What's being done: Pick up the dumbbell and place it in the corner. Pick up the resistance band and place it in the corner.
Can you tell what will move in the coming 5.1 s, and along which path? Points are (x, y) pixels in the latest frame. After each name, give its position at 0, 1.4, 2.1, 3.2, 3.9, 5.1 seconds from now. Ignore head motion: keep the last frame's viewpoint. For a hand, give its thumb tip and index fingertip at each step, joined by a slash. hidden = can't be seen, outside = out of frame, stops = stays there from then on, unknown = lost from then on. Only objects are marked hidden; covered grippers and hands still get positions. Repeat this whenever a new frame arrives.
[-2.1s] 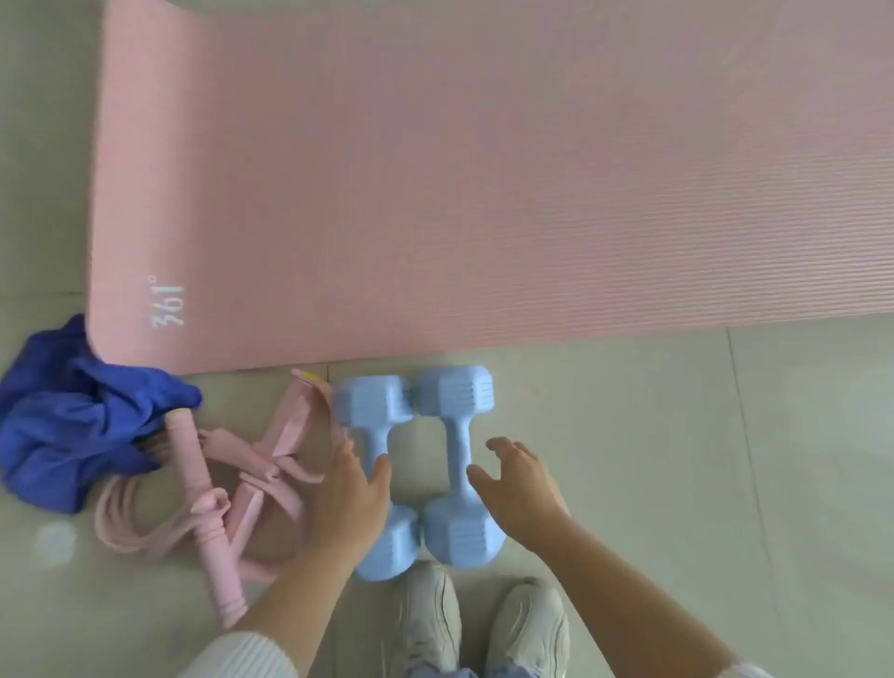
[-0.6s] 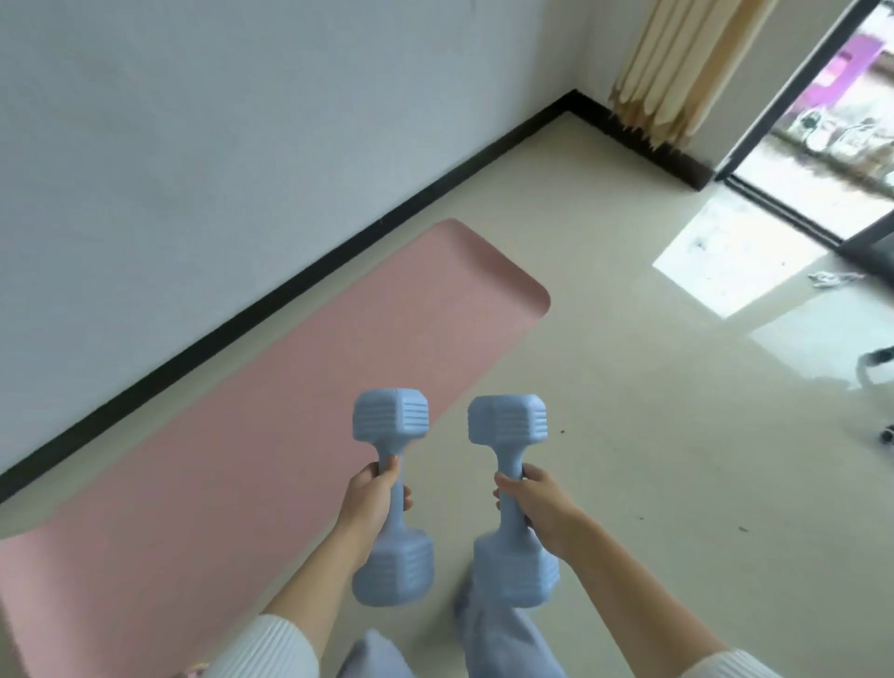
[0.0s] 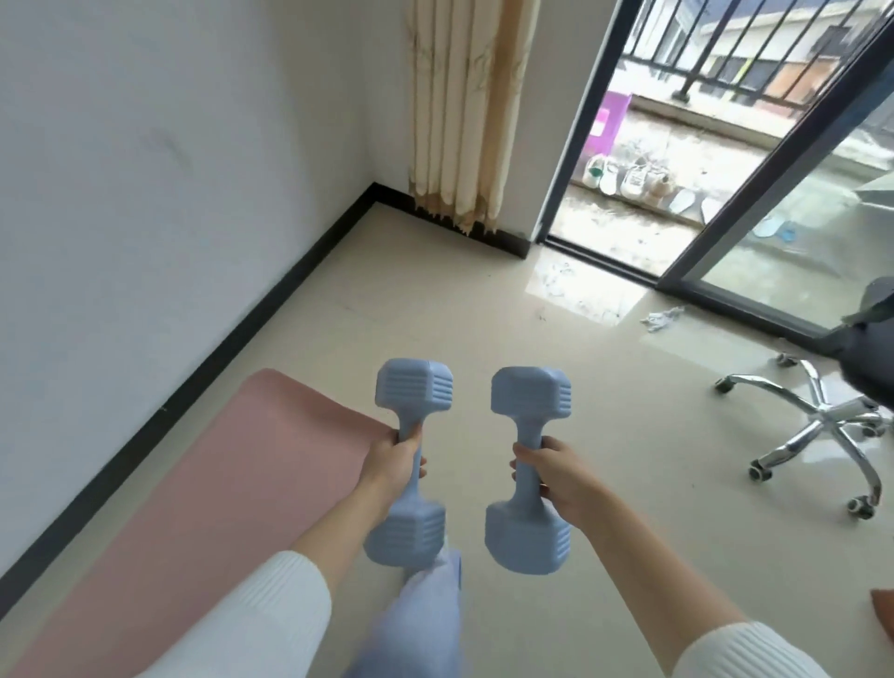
light blue dumbbell: (409, 464) (471, 259) stops
light blue dumbbell: (528, 470) (501, 270) (493, 265) stops
left hand: (423, 418)/(423, 449) (477, 250)/(475, 260) (474, 250)/(475, 255) (455, 199)/(454, 204) (422, 216)/(408, 226) unknown
right hand: (516, 454)/(515, 453) (497, 261)/(496, 265) (491, 258)/(490, 261) (483, 203)/(484, 204) (449, 205)/(433, 207) outside

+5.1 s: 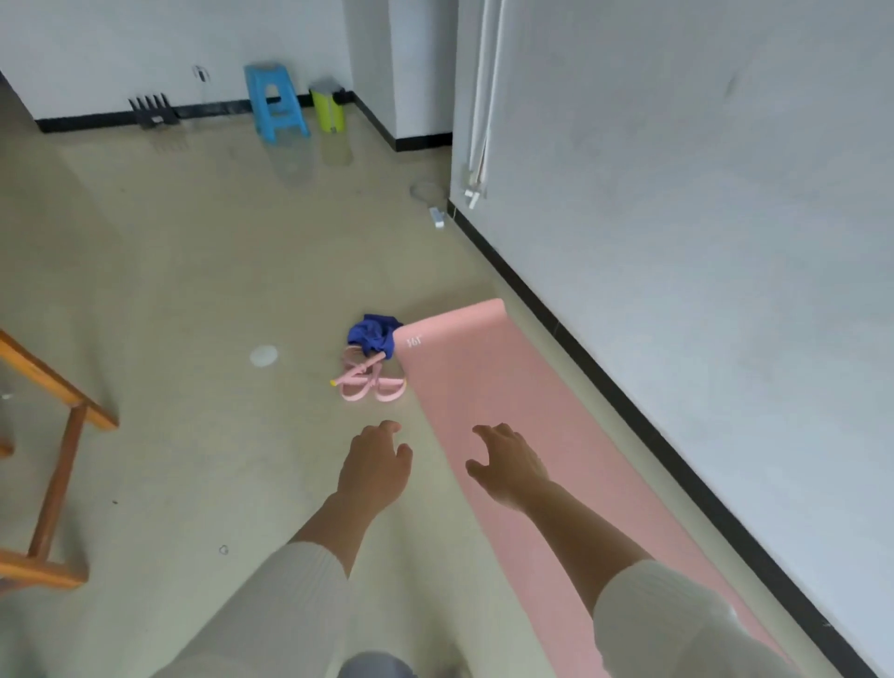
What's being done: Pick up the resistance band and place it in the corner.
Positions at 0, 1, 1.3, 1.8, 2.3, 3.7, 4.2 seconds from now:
pink resistance band: (369, 376) (369, 376) (369, 376) (369, 365) (370, 300) outside hidden
left hand: (401, 442)/(394, 424) (345, 354)/(344, 350) (347, 374)/(343, 363) (349, 366)/(346, 367) (339, 298)/(335, 300) outside outside
right hand: (470, 458)/(476, 423) (388, 348)/(392, 345) (385, 383)/(388, 380) (383, 372)/(384, 374) (377, 301)/(380, 305) outside unknown

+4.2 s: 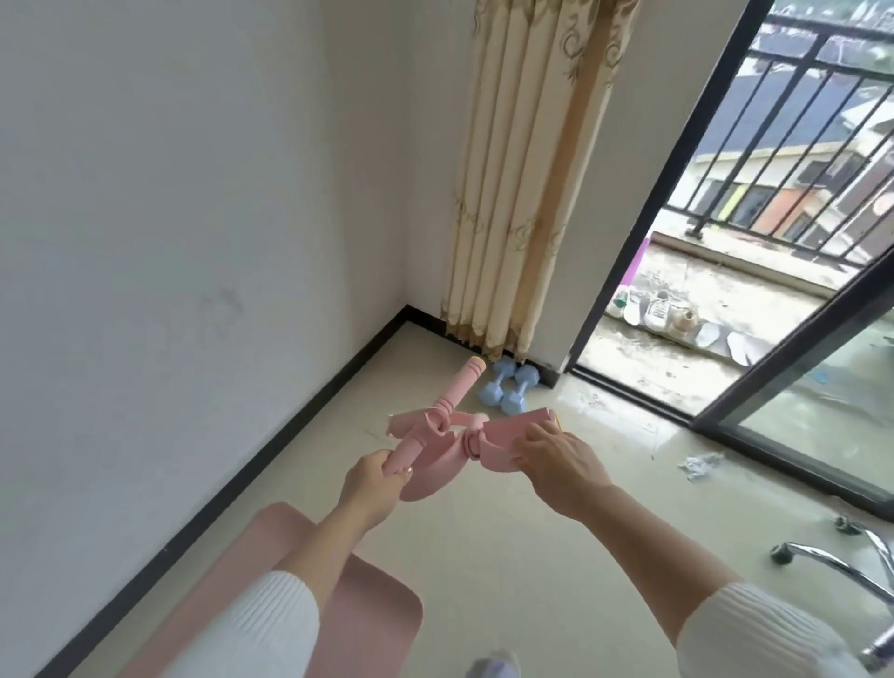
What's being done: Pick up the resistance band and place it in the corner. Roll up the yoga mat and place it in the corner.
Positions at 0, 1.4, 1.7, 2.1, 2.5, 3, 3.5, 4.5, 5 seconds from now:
pink resistance band: (454, 433) (460, 340) (460, 347) (457, 367) stops
left hand: (408, 468)/(407, 470) (441, 344)/(440, 344) (442, 354)/(442, 350) (441, 378)/(441, 375) (442, 372)/(440, 365) (435, 315)/(431, 313) (445, 337)/(429, 332) outside outside
right hand: (516, 453)/(508, 446) (476, 344)/(476, 347) (475, 360)/(476, 360) (468, 380)/(468, 380) (466, 374)/(470, 370) (459, 310)/(458, 307) (475, 320)/(468, 309) outside/(369, 634) outside/(317, 649)

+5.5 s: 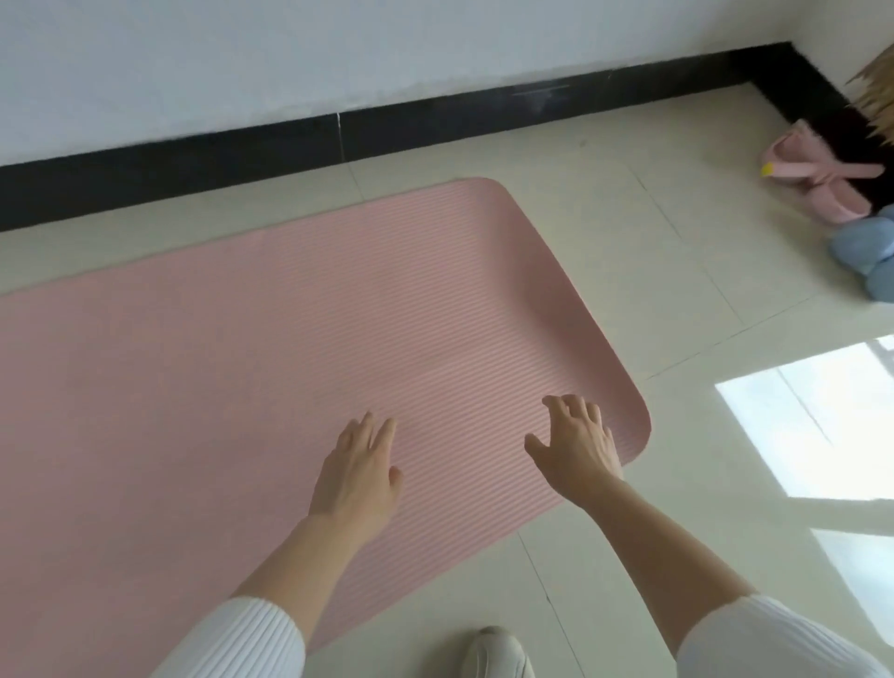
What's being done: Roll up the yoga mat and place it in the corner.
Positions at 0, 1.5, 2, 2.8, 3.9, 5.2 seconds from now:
pink yoga mat: (265, 419) (326, 371) (362, 374) (355, 396) (329, 413) (159, 474)
left hand: (397, 458)/(389, 406) (456, 363)/(458, 348) (496, 348)/(468, 327) (456, 368)/(451, 351) (379, 388)/(343, 326) (77, 523)/(76, 489)
right hand: (527, 428)/(546, 393) (523, 372)/(542, 353) (484, 383)/(517, 350) (475, 379)/(481, 363) (409, 398)/(420, 371) (49, 446)/(79, 415)

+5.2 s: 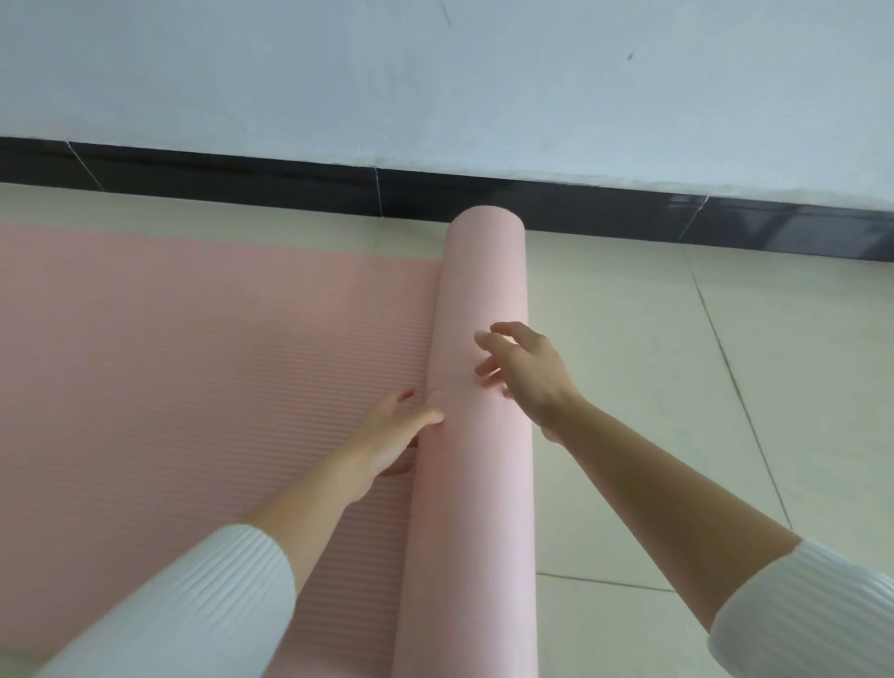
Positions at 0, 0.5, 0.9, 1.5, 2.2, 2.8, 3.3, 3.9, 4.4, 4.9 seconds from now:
pink yoga mat: (447, 426) (366, 418) (261, 417) (204, 418) (511, 438) (742, 469) (682, 449) (561, 426) (455, 411) (334, 400)
left hand: (446, 413)/(433, 391) (343, 429)/(339, 368) (247, 408)/(235, 353) (190, 393)/(201, 383) (518, 453)/(501, 408) (760, 464)/(705, 419) (661, 426)/(652, 385) (539, 435)/(515, 356) (439, 415)/(413, 337) (326, 396)/(312, 329)
right hand: (481, 334)/(486, 328) (430, 356)/(434, 355) (335, 316)/(326, 315) (229, 348)/(282, 373) (560, 385)/(560, 402) (779, 405)/(759, 425) (701, 377)/(723, 385) (622, 358)/(620, 375) (508, 324)/(499, 338) (378, 310)/(361, 305)

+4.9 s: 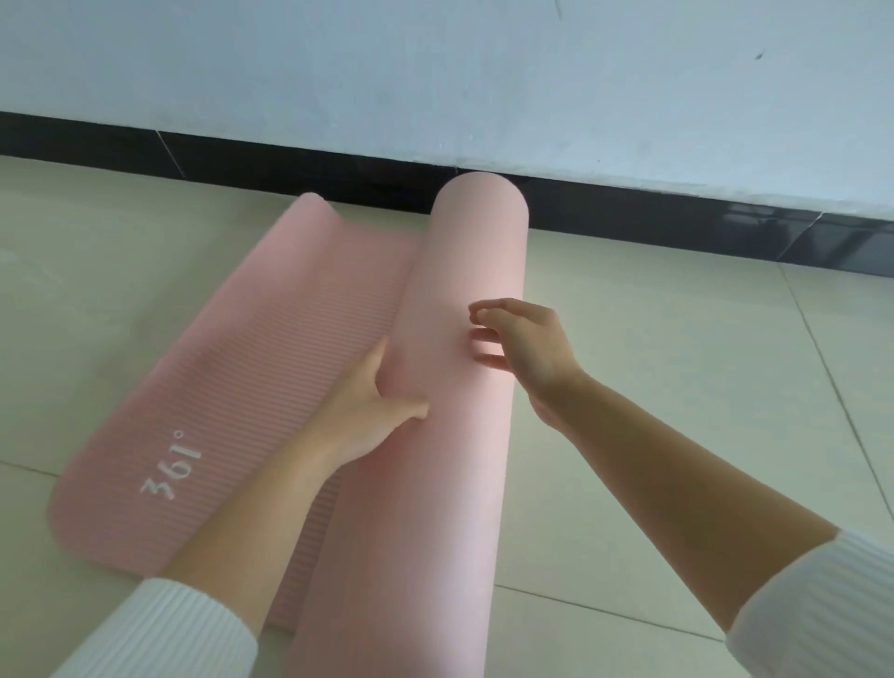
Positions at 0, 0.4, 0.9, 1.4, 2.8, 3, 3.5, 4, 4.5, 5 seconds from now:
pink yoga mat: (433, 412) (333, 391) (243, 367) (217, 372) outside hidden hidden hidden hidden hidden
left hand: (430, 409)/(409, 334) (345, 377)/(320, 366) (218, 316)/(208, 347) (167, 337)/(181, 346) outside unknown
right hand: (486, 320)/(465, 313) (372, 314)/(353, 292) (313, 335)/(356, 336) (271, 313)/(277, 349) unknown

